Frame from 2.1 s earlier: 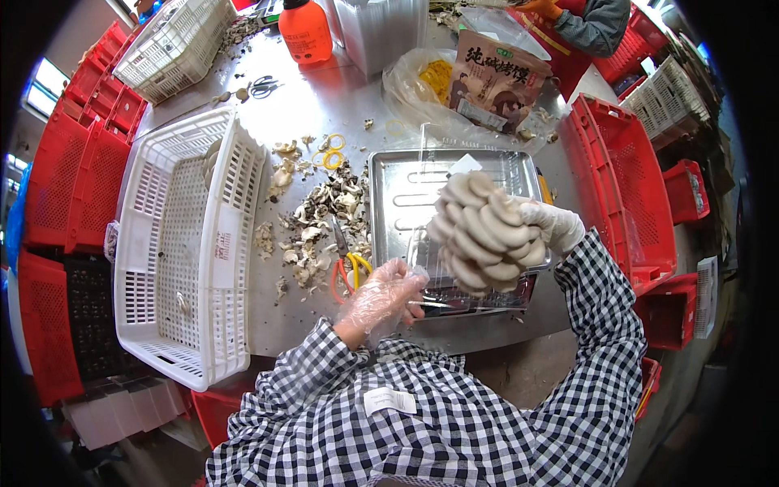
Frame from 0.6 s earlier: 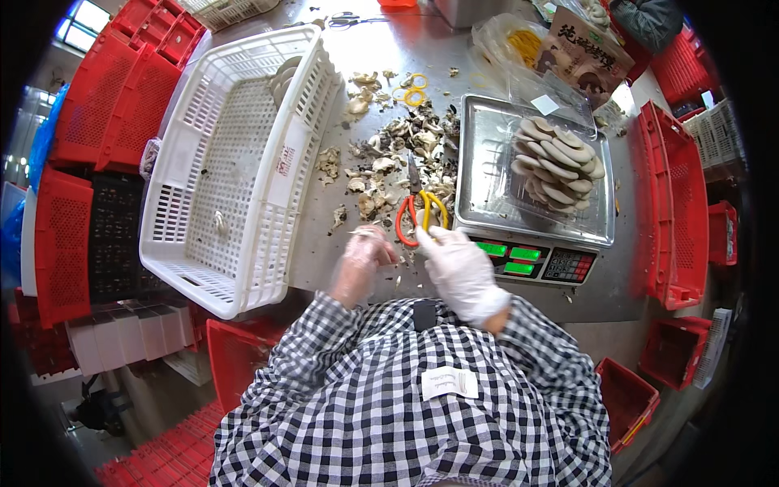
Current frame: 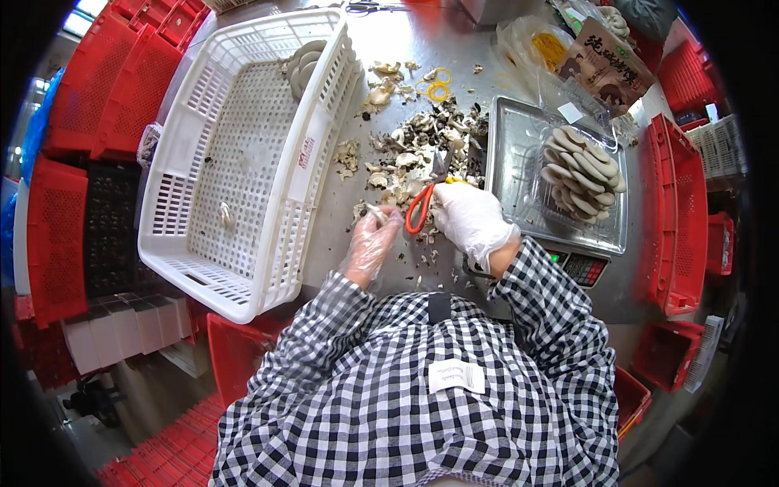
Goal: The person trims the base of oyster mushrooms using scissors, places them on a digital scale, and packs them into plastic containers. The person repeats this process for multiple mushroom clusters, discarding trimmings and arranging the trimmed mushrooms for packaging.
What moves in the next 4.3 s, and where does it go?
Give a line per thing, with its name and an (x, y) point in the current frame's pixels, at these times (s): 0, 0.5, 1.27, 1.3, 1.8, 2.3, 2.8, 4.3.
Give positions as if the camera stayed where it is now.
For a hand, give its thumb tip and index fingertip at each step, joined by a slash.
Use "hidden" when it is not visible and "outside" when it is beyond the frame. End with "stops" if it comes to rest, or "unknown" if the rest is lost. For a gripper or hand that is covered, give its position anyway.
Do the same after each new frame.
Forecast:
scissors with red and yellow handles: (436, 185) (436, 155) (445, 168) (438, 173) (361, 232) (337, 247) (295, 307) (381, 203)
small oyster mushroom piece: (377, 215) (418, 232) (329, 256) (322, 257) (325, 269) (334, 289) hidden (342, 201)
pile of mushroom trimmings: (424, 152) (424, 152) (424, 152) (424, 152) (424, 152) (424, 152) (441, 166) (448, 145)
left hand: (398, 216)/(399, 212) (442, 228)/(439, 212) (341, 239)/(345, 231) (334, 238)/(339, 231) (351, 273)/(351, 260) (352, 281)/(358, 264) (330, 323)/(339, 320) (362, 210)/(365, 217)
right hand: (445, 210)/(437, 203) (463, 169)/(453, 154) (510, 231)/(487, 202) (502, 233)/(478, 207) (424, 268)/(395, 243) (380, 300)/(349, 294) (369, 225)/(358, 194) (433, 217)/(428, 188)

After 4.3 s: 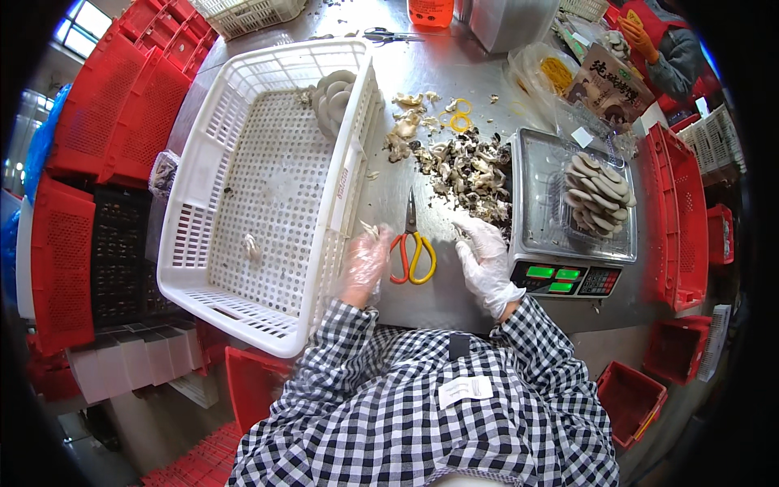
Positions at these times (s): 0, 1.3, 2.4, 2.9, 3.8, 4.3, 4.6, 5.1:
large oyster mushroom cluster: (598, 194) (598, 194) (598, 194) (598, 194) (598, 194) (598, 194) (598, 194) (584, 206)
clear plastic clamshell container with label: (595, 195) (595, 195) (595, 195) (595, 195) (604, 192) (589, 204) (589, 205) (577, 211)
small oyster mushroom piece: (370, 231) (553, 291) (569, 212) (569, 212) (569, 212) hidden hidden hidden
left hand: (391, 239)/(391, 246) (525, 259)/(534, 277) (535, 210)/(532, 196) (543, 233)/(535, 219) (564, 234)/(567, 221) (552, 217)/(546, 210) (556, 225)/(546, 224) (545, 239)/(530, 221)
right hand: (461, 243)/(456, 217) (570, 305)/(572, 285) (610, 230)/(625, 208) (650, 216)/(646, 208) (640, 175)/(636, 151) (616, 239)/(614, 221) (615, 237)/(618, 211) (602, 253)/(603, 234)

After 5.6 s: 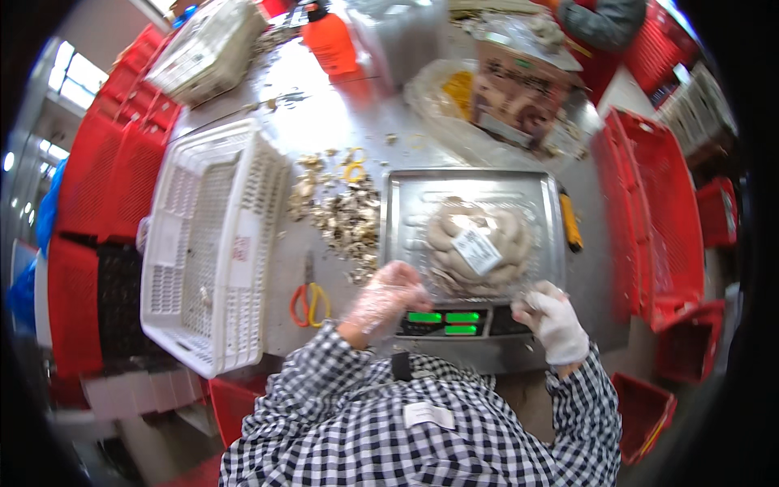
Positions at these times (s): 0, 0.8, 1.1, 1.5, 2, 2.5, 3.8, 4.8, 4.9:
large oyster mushroom cluster: (478, 247) (469, 248) (468, 245) (468, 245) (468, 245) (468, 238) (615, 228) hidden hidden
clear plastic clamshell container with label: (478, 250) (471, 252) (469, 247) (469, 247) (469, 247) (468, 238) (615, 228) hidden hidden
yellow rubber band: hidden hidden hidden (457, 135) (469, 158) (461, 266) hidden hidden hidden
left hand: (426, 290)/(419, 282) (338, 172)/(332, 174) (332, 163)/(329, 168) (442, 133)/(437, 128) (426, 169)/(407, 171) (420, 275)/(422, 250) (516, 197)/(518, 193) (384, 248)/(381, 248) (338, 255)/(337, 252)
right hand: (521, 306)/(523, 302) (527, 207)/(525, 211) (546, 190)/(544, 184) (455, 143)/(450, 148) (502, 175)/(515, 201) (482, 272)/(488, 241) (608, 234)/(608, 238) (459, 53)/(449, 45) (406, 30)/(402, 26)

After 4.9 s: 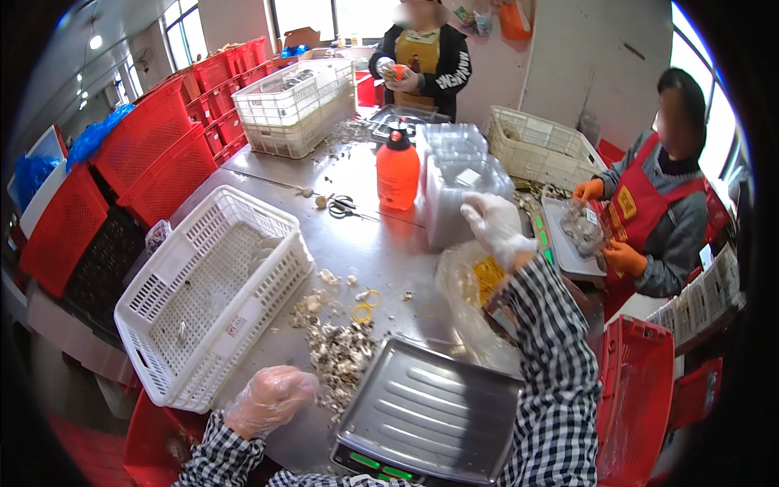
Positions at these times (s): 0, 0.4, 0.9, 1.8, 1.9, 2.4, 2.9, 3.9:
clear plastic clamshell container with label: (467, 180) (455, 175) (456, 161) (424, 425) (423, 429) (425, 402) (298, 377) hidden
rounded grey oyster mushroom cluster: (263, 254) (263, 254) (263, 254) (263, 254) (263, 254) (263, 254) (293, 274) (248, 270)
left hand: (313, 392)/(313, 389) (255, 378)/(253, 379) (240, 361)/(244, 362) (335, 377)/(343, 354) (361, 413)/(363, 378) (253, 322)/(264, 312) (262, 241)/(280, 257) (234, 242)/(254, 242)
right hand: (466, 209)/(465, 201) (460, 179)/(471, 180) (473, 146)/(485, 149) (513, 395)/(510, 395) (523, 386)/(522, 385) (494, 372)/(473, 351) (284, 265)/(276, 240) (238, 231)/(247, 230)

